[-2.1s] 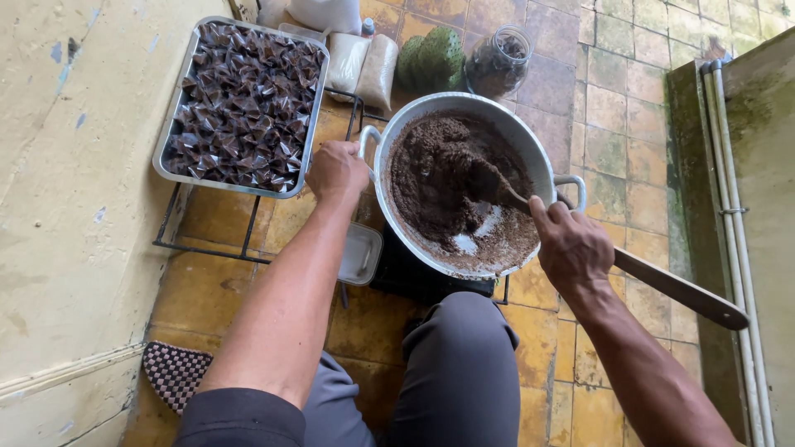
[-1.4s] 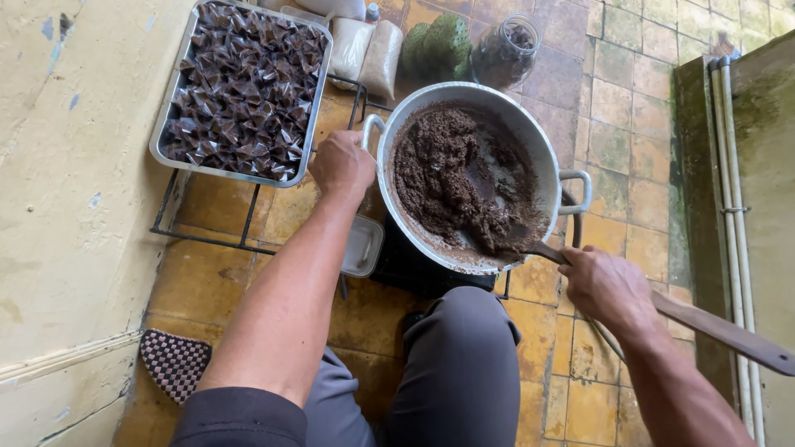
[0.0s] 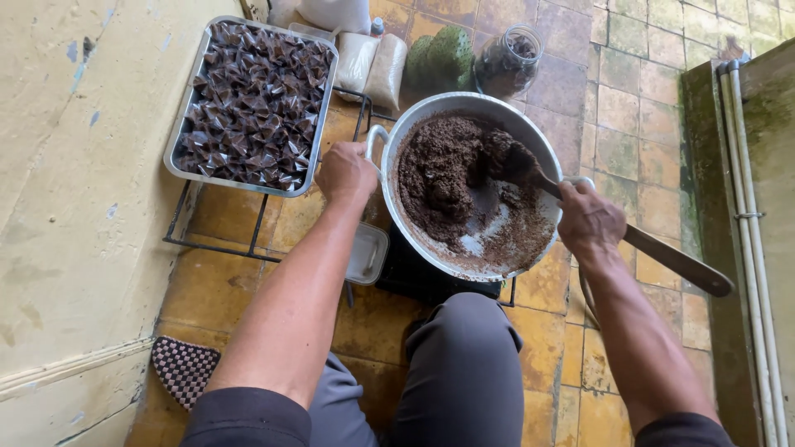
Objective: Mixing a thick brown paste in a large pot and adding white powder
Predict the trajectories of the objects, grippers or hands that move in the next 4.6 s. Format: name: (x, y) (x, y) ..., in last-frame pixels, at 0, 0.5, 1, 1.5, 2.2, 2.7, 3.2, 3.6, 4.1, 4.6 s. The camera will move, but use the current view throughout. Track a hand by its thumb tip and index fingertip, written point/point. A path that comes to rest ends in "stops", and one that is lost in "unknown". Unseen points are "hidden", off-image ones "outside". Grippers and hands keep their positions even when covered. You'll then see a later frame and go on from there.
long wooden spatula: (596, 220) (599, 238) (629, 257) (610, 233) (561, 255) (604, 267) (612, 301) (536, 271) (563, 273) (554, 227)
right hand: (562, 203)/(561, 190) (565, 214)/(551, 208) (596, 236)/(599, 236) (576, 227)/(571, 218) (521, 235)/(522, 217) (565, 244)/(545, 229) (571, 285)/(564, 283) (517, 259)/(511, 253) (542, 254)/(537, 251) (528, 216)/(523, 203)

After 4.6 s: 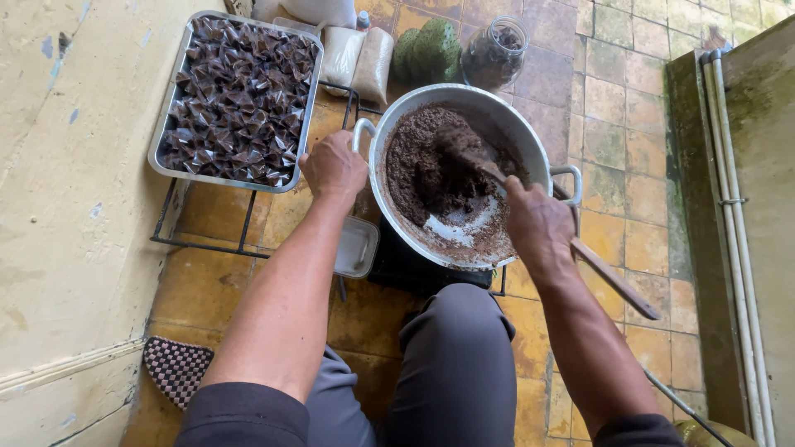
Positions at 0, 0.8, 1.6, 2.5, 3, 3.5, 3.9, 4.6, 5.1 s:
long wooden spatula: (540, 214) (561, 299) (558, 262) (554, 270) (501, 256) (575, 254) (594, 294) (528, 249) (550, 242)
right hand: (515, 204)/(510, 191) (525, 285)/(516, 275) (536, 231)/(529, 221) (529, 259)/(514, 242) (477, 239)/(465, 228) (556, 247)/(545, 226) (556, 280)/(541, 263) (510, 226)/(501, 211) (547, 233)/(537, 217)

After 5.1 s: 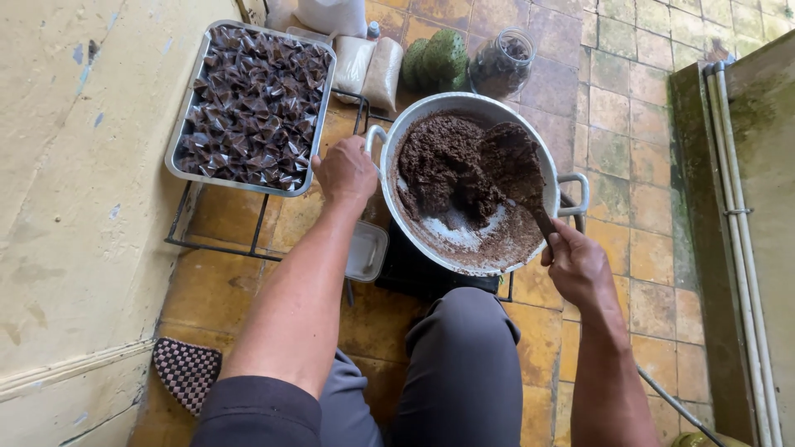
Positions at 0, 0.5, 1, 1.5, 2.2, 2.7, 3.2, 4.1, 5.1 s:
long wooden spatula: (559, 248) (549, 250) (569, 329) (618, 356) (558, 326) (584, 376) (679, 326) (589, 269) (576, 240)
right hand: (556, 239)/(547, 224) (543, 243)/(534, 222) (546, 305)/(537, 282) (605, 354)/(583, 317) (549, 299)/(533, 287) (577, 360)/(565, 341) (651, 296)/(629, 264) (565, 260)/(539, 236) (548, 227)/(539, 209)

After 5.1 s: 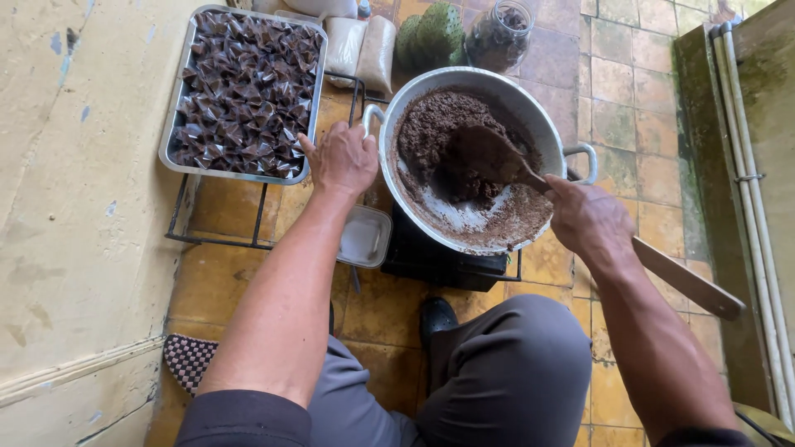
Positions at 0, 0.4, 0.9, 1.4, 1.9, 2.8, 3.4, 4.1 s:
long wooden spatula: (586, 214) (582, 236) (568, 202) (555, 163) (648, 214) (601, 193) (665, 220) (572, 207)
left hand: (367, 136)/(365, 139) (368, 136)/(365, 143) (365, 130)/(365, 140) (367, 131)/(363, 143) (366, 117)/(357, 148) (361, 113)/(367, 158) (352, 110)/(362, 159) (353, 110)/(364, 157)
right hand: (557, 201)/(546, 184) (543, 222)/(524, 208) (534, 192)/(524, 186) (526, 155)/(520, 154) (611, 204)/(587, 189) (561, 173)/(552, 162) (626, 203)/(606, 186) (535, 188)/(533, 175)

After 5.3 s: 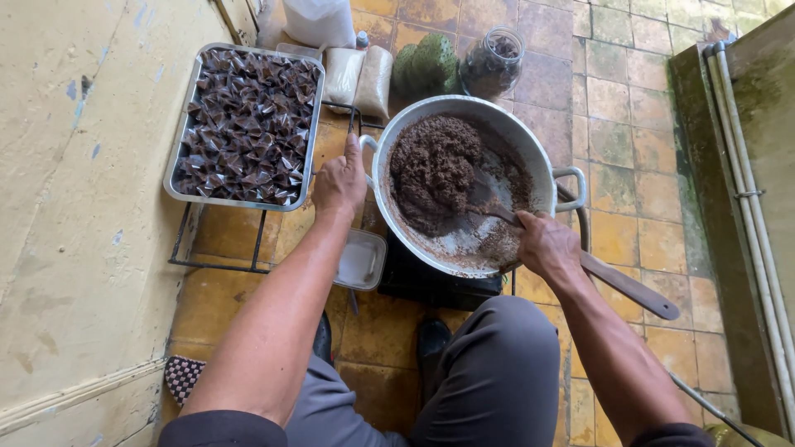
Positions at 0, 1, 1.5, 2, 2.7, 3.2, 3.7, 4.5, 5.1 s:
long wooden spatula: (559, 246) (587, 208) (574, 205) (638, 244) (574, 217) (613, 205) (549, 174) (579, 215) (573, 200)
left hand: (349, 135)/(360, 178) (357, 176)/(360, 183) (356, 178)/(360, 185) (358, 175)/(359, 170) (355, 176)/(359, 159) (351, 171)/(360, 160) (355, 176)/(359, 163) (359, 176)/(359, 171) (357, 176)/(358, 171)
right hand: (520, 235)/(517, 221) (554, 194)/(551, 182) (543, 194)/(531, 189) (607, 234)/(599, 228) (537, 203)/(527, 192) (571, 184)/(567, 176) (511, 168)/(503, 169) (540, 212)/(537, 197) (544, 195)/(524, 189)

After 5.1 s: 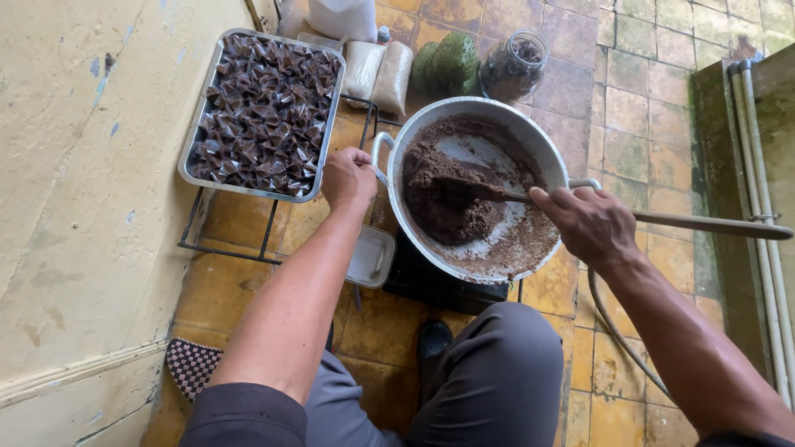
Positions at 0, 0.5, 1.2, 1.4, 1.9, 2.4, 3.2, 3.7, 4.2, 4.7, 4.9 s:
long wooden spatula: (590, 210) (649, 268) (582, 209) (597, 234) (657, 264) (582, 238) (641, 255) (605, 298) (565, 261) (591, 267) (611, 265)
left hand: (371, 170)/(372, 165) (366, 166)/(374, 157) (373, 169)/(374, 159) (371, 168)/(377, 160) (379, 165)/(381, 154) (382, 165)/(378, 151) (385, 165)/(381, 157) (387, 166)/(381, 145) (379, 163)/(378, 145) (378, 162)/(374, 156) (375, 163)/(373, 151)
right hand: (561, 203)/(540, 195) (608, 256)/(609, 260) (546, 191)/(538, 186) (569, 221)/(548, 202) (627, 252)/(614, 244) (538, 226)/(542, 219) (598, 234)/(592, 218) (557, 283)/(557, 282) (540, 249)/(536, 245) (572, 254)/(566, 251) (591, 259)/(580, 240)

